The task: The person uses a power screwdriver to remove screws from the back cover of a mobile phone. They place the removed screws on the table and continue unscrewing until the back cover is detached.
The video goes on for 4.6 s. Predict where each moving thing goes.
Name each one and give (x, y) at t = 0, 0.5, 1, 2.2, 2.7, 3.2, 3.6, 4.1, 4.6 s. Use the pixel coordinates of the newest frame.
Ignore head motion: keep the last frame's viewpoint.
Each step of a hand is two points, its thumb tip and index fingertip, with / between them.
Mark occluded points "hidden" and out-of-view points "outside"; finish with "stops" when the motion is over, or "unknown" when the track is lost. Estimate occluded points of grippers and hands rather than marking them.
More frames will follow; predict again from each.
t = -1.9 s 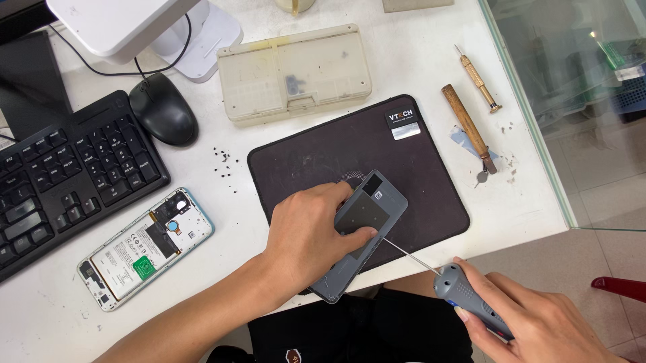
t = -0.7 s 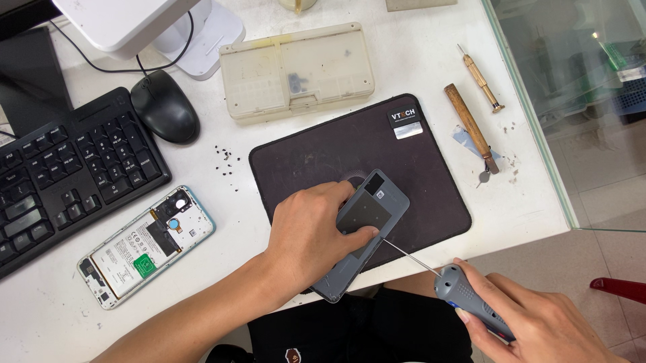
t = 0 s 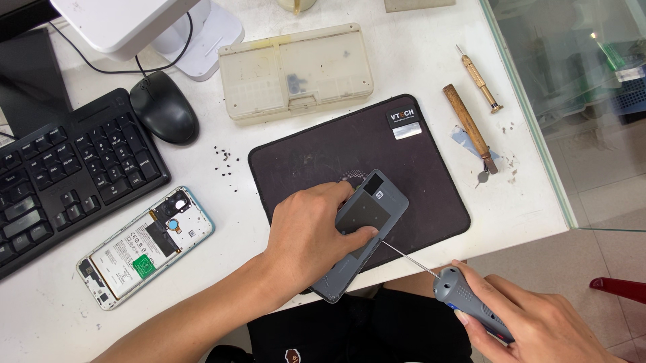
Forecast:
grey phone back cover: (359, 234) (359, 234) (359, 234) (358, 236) (358, 236) (378, 238) stops
grey power screwdriver: (468, 300) (465, 302) (467, 301) (464, 301) (465, 301) (470, 317) (450, 326) (467, 318) (477, 306)
left hand: (368, 232)/(349, 221) (369, 232)/(350, 221) (368, 232)/(349, 221) (367, 235)/(348, 223) (367, 235)/(348, 223) (393, 243)/(388, 215) (412, 271)/(425, 277) (241, 199)/(246, 186) (227, 188)/(225, 154)
right hand: (472, 326)/(464, 270) (468, 327)/(460, 271) (469, 326)/(465, 272) (468, 328)/(459, 271) (468, 326)/(460, 272) (474, 329)/(456, 279) (460, 346)/(434, 291) (476, 335)/(456, 295) (484, 321)/(474, 276)

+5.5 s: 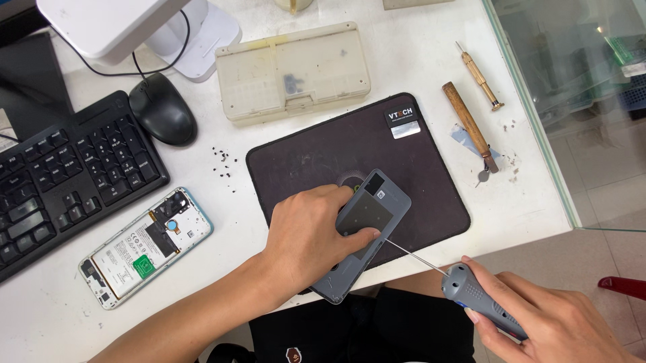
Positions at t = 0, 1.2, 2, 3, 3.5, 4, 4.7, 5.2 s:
left hand: (372, 234)/(347, 226) (370, 232)/(345, 228) (369, 231)/(344, 227) (370, 232)/(345, 226) (371, 233)/(346, 227) (370, 232)/(347, 226) (370, 233)/(346, 225) (384, 226)/(363, 177)
right hand: (481, 324)/(471, 262) (481, 327)/(473, 268) (478, 332)/(474, 276) (477, 335)/(469, 275) (476, 336)/(468, 276) (476, 336)/(468, 275) (476, 333)/(472, 280) (478, 321)/(474, 278)

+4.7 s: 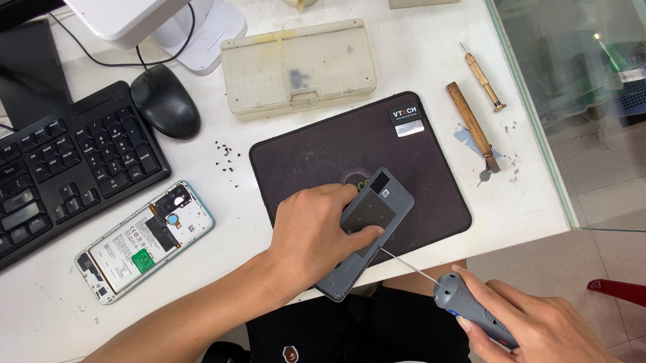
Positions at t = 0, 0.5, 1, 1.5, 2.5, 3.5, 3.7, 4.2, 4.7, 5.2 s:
grey phone back cover: (364, 233) (369, 228) (369, 228) (369, 228) (369, 228) (376, 224) (370, 221) stops
grey power screwdriver: (469, 306) (477, 307) (439, 321) (453, 312) (459, 299) (495, 298) (496, 297) (478, 286) (477, 290) (476, 291)
left hand: (373, 232)/(350, 224) (390, 226)/(369, 176) (398, 269)/(411, 268) (205, 198)/(213, 193) (218, 169)/(215, 158) (384, 242)/(339, 213) (379, 232)/(350, 216) (376, 227)/(347, 220) stops
right hand: (475, 333)/(471, 281) (478, 321)/(474, 278) (443, 335)/(433, 287) (455, 328)/(450, 285) (461, 311)/(457, 272) (494, 317)/(493, 268) (499, 318)/(494, 262) (486, 311)/(473, 252) (484, 315)/(472, 258) (482, 317)/(469, 259)

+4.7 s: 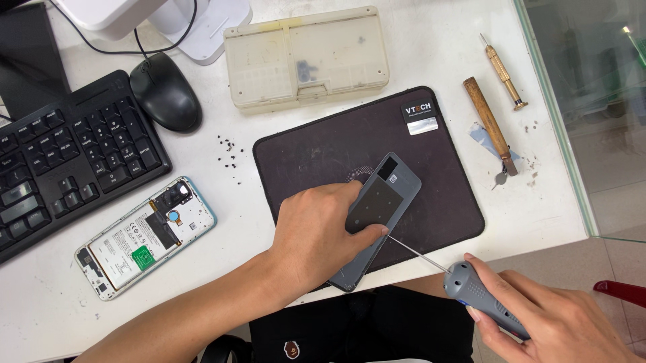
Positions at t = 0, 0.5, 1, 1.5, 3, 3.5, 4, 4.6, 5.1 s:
right hand: (486, 322)/(476, 263) (484, 323)/(473, 264) (482, 331)/(470, 272) (484, 327)/(474, 267) (484, 330)/(473, 271) (483, 332)/(473, 273) (485, 328)/(474, 268) (483, 334)/(473, 274) (478, 335)/(469, 273)

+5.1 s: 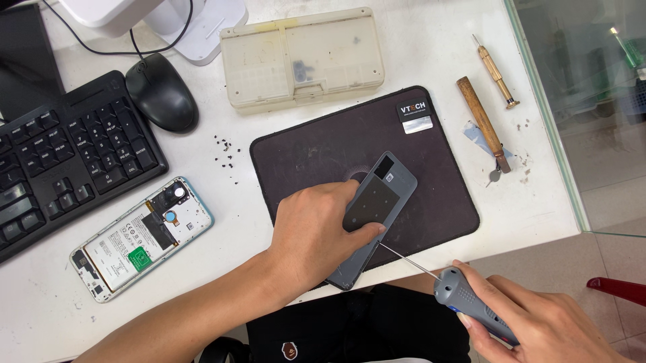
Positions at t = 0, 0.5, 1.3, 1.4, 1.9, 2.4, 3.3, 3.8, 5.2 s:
grey power screwdriver: (470, 300) (471, 299) (470, 302) (470, 302) (471, 301) (469, 301) (470, 300) (467, 303) (452, 323)
left hand: (376, 229)/(349, 226) (376, 230)/(351, 226) (377, 229)/(352, 226) (377, 229)/(353, 225) (376, 228)/(349, 226) (376, 229)/(351, 226) (377, 229)/(350, 225) (377, 228)/(350, 225) (399, 276)/(397, 253)
right hand: (473, 331)/(463, 270) (474, 328)/(464, 269) (474, 333)/(465, 273) (476, 334)/(466, 274) (475, 332)/(466, 272) (472, 332)/(465, 272) (475, 332)/(465, 272) (472, 333)/(464, 273) (454, 337)/(448, 294)

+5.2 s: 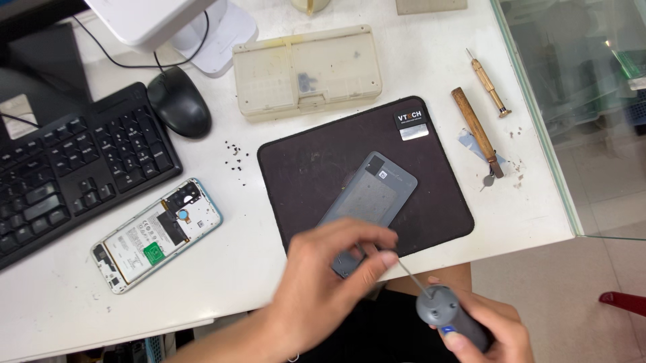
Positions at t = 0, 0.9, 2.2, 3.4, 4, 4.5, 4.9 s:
grey power screwdriver: (447, 316) (448, 320) (487, 294) (476, 291) stops
left hand: (390, 260)/(389, 240) (311, 233)/(323, 234) (379, 231)/(335, 202) (371, 212)/(355, 195) stops
right hand: (449, 328)/(444, 288) (433, 332)/(459, 295) (484, 314)/(485, 258) (486, 316)/(470, 259) (484, 318)/(468, 261) stops

